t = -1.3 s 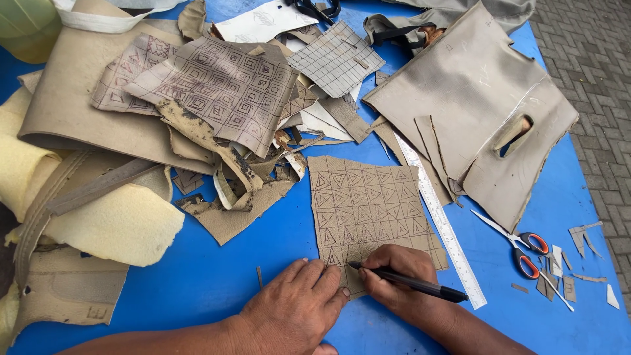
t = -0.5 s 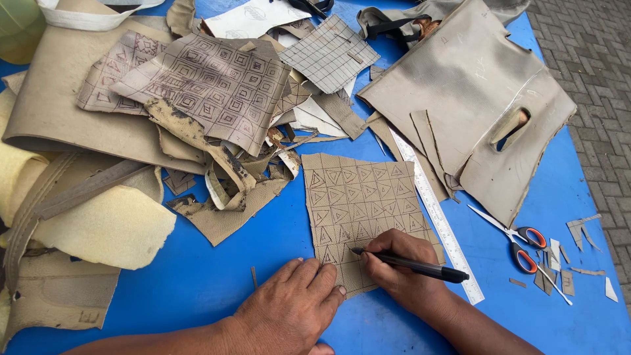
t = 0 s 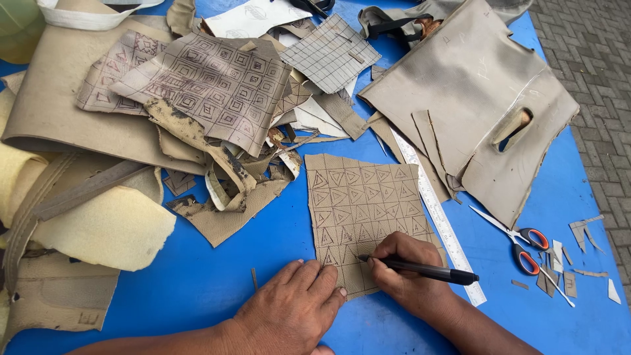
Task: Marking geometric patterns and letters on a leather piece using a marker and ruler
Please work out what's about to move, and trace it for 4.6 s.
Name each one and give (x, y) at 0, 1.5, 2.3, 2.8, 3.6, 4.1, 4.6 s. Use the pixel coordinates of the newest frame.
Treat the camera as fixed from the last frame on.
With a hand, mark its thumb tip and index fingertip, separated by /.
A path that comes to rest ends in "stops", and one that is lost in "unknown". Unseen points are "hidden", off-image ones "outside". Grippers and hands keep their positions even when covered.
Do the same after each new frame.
black pen: (418, 268) (417, 282) (409, 278) (410, 275) (436, 270) (441, 238) (494, 237)
left hand: (343, 354)/(337, 289) (344, 350)/(341, 288) (346, 350)/(340, 288) outside/(339, 289) outside/(332, 297) (323, 250)/(322, 192) (312, 223)/(305, 177)
right hand: (375, 260)/(382, 262) (369, 267)/(379, 271) (364, 261)/(370, 263) (364, 260)/(371, 262) (387, 249)/(392, 248) (410, 222)/(419, 202) (433, 216)/(461, 210)

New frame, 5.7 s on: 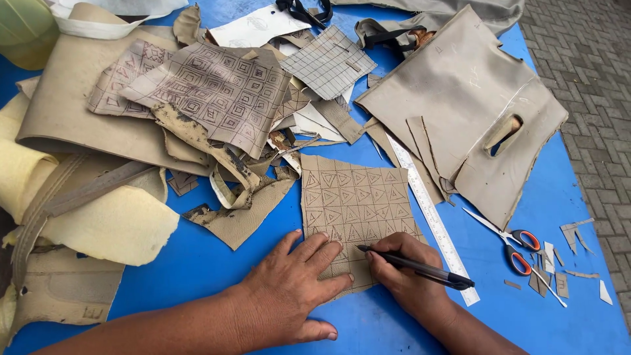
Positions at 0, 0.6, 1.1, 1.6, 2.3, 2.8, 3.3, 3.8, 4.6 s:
black pen: (415, 266) (412, 265) (415, 269) (413, 274) (413, 261) (422, 267) (415, 279) (424, 276) (416, 272)
right hand: (371, 253)/(377, 253) (369, 252)/(373, 249) (371, 256)/(376, 255) (368, 261)/(375, 263) (372, 251)/(375, 250) (377, 256)/(384, 260) (367, 267)/(377, 267) (376, 261)/(387, 266) (371, 257)/(378, 259)

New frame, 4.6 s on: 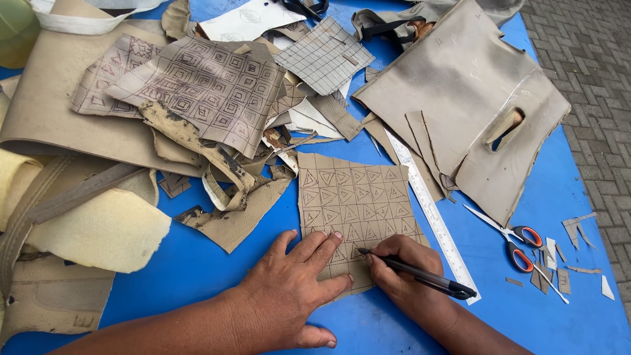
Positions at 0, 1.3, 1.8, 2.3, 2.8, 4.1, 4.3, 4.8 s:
tan leather piece with triangle grid pattern: (359, 218) (359, 218) (362, 225) (359, 222) (370, 223) (349, 229) stops
black pen: (417, 272) (434, 268) (422, 238) (489, 243) (497, 245) (426, 274) (425, 273) (428, 277)
left hand: (330, 344)/(346, 281) (330, 345)/(345, 281) (316, 250)/(322, 192) (293, 213)/(278, 151) (303, 217)/(305, 175) outside/(353, 293) stops
right hand: (371, 257)/(377, 259) (385, 250)/(390, 250) (396, 216)/(413, 196) (424, 212)/(451, 206) (438, 208)/(464, 205) (383, 259)/(391, 261) (383, 257)/(389, 259) (382, 262)/(393, 268)

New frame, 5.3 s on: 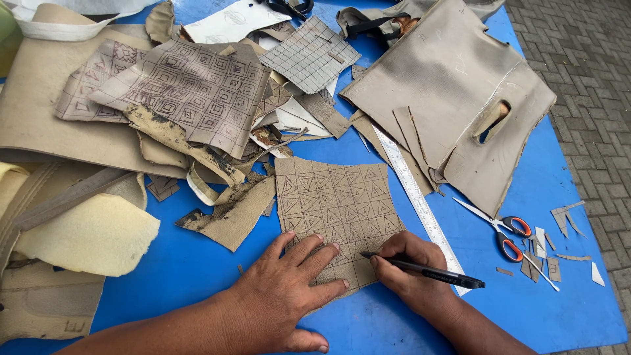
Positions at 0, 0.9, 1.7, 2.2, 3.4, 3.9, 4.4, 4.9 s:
tan leather piece with triangle grid pattern: (338, 224) (338, 224) (338, 224) (338, 224) (338, 224) (338, 224) (347, 233) (352, 217)
black pen: (422, 269) (425, 263) (414, 276) (429, 268) (422, 268) (442, 251) (439, 235) (468, 236)
left hand: (322, 349)/(342, 287) (323, 350)/(342, 285) (324, 350)/(345, 285) (324, 351)/(343, 285) (323, 351)/(343, 285) (336, 346)/(355, 266) (301, 242)/(308, 188) (295, 226)/(276, 154)
right hand: (374, 256)/(386, 261) (377, 252)/(392, 256) (365, 264)/(379, 267) (383, 253)/(394, 259) (376, 255)/(391, 262) (397, 218)/(396, 212) (390, 218)/(401, 205) (408, 208)/(431, 203)

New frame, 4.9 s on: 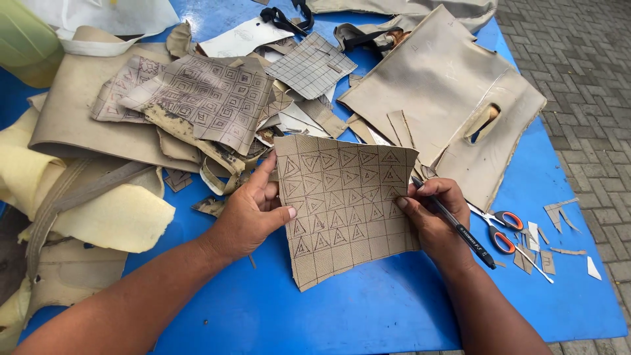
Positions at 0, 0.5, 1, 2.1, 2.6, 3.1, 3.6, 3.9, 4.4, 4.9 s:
tan leather piece with triangle grid pattern: (348, 207) (344, 203) (347, 201) (344, 203) (330, 199) stops
black pen: (455, 223) (435, 215) (433, 213) (430, 230) (467, 227) (435, 219) (415, 234) (440, 233) (408, 236) (408, 234)
left hand: (295, 213)/(279, 151) (296, 197)/(299, 189) (290, 193)/(301, 179) (312, 238)/(324, 223) (329, 310)/(348, 263) (339, 312)/(348, 244) (337, 314)/(345, 250) stops
right hand: (400, 199)/(421, 194) (390, 192)/(405, 189) (392, 190)/(406, 187) (392, 201)/(395, 198) (428, 198)/(419, 191) (390, 221)/(386, 218) (374, 230)/(375, 222) (394, 227)/(395, 218) (370, 228)/(373, 225) (371, 225)/(373, 223)

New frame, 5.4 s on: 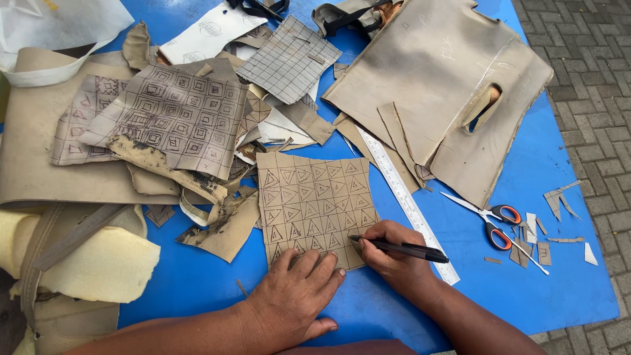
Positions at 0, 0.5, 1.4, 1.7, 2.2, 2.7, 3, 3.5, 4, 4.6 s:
black pen: (399, 248) (398, 257) (400, 246) (405, 247) (405, 248) (397, 264) (403, 261) (403, 254) stops
right hand: (363, 241)/(367, 242) (360, 250)/(366, 251) (364, 237)/(367, 236) (368, 244)/(373, 249) (368, 245)/(374, 250) (359, 254)/(366, 255) (366, 250)/(374, 253) (365, 245)/(370, 246) stops

